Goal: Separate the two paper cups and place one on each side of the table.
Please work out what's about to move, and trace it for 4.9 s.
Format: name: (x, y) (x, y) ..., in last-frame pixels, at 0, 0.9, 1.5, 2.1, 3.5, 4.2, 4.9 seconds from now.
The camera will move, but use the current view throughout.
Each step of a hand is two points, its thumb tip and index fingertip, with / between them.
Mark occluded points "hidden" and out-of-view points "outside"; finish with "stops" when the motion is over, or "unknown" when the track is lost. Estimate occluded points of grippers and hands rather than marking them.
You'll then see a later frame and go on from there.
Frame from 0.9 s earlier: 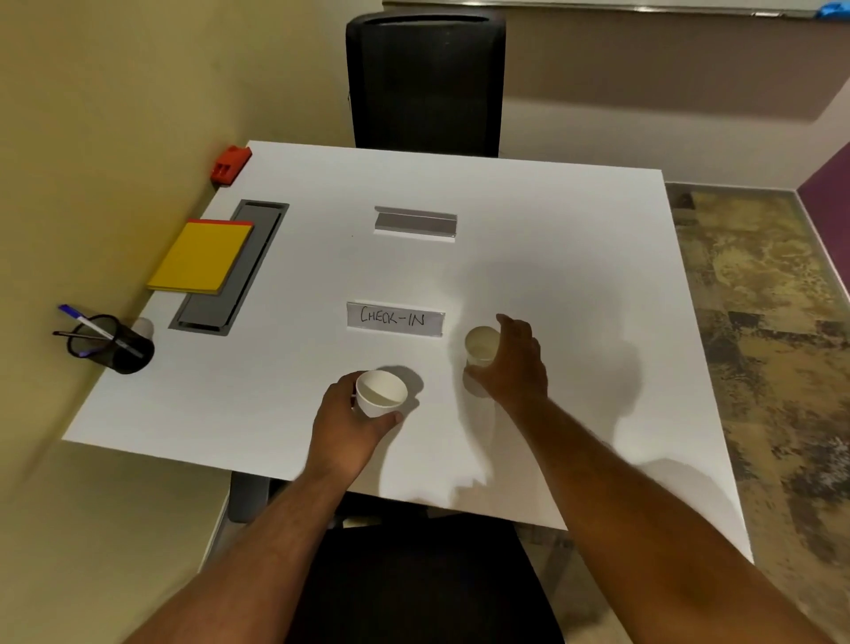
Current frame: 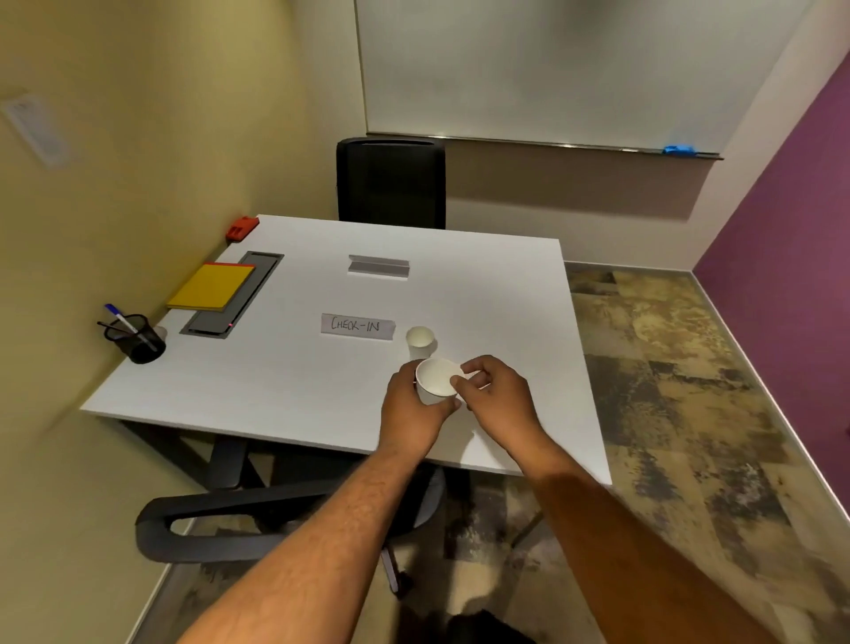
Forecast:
white paper cup: (437, 380) (697, 343) (654, 252) (531, 226) (445, 248) stops
left hand: (462, 402)/(436, 366) (718, 359)/(673, 335) (663, 265)/(632, 250) (536, 247)/(513, 234) (479, 264)/(473, 261) (483, 265)/(476, 265) (487, 270)/(480, 267)
right hand: (460, 376)/(464, 371) (696, 364)/(688, 357) (659, 265)/(654, 258) (539, 231)/(537, 230) (452, 248)/(442, 250) (458, 249)/(443, 249) (463, 250)/(444, 245)

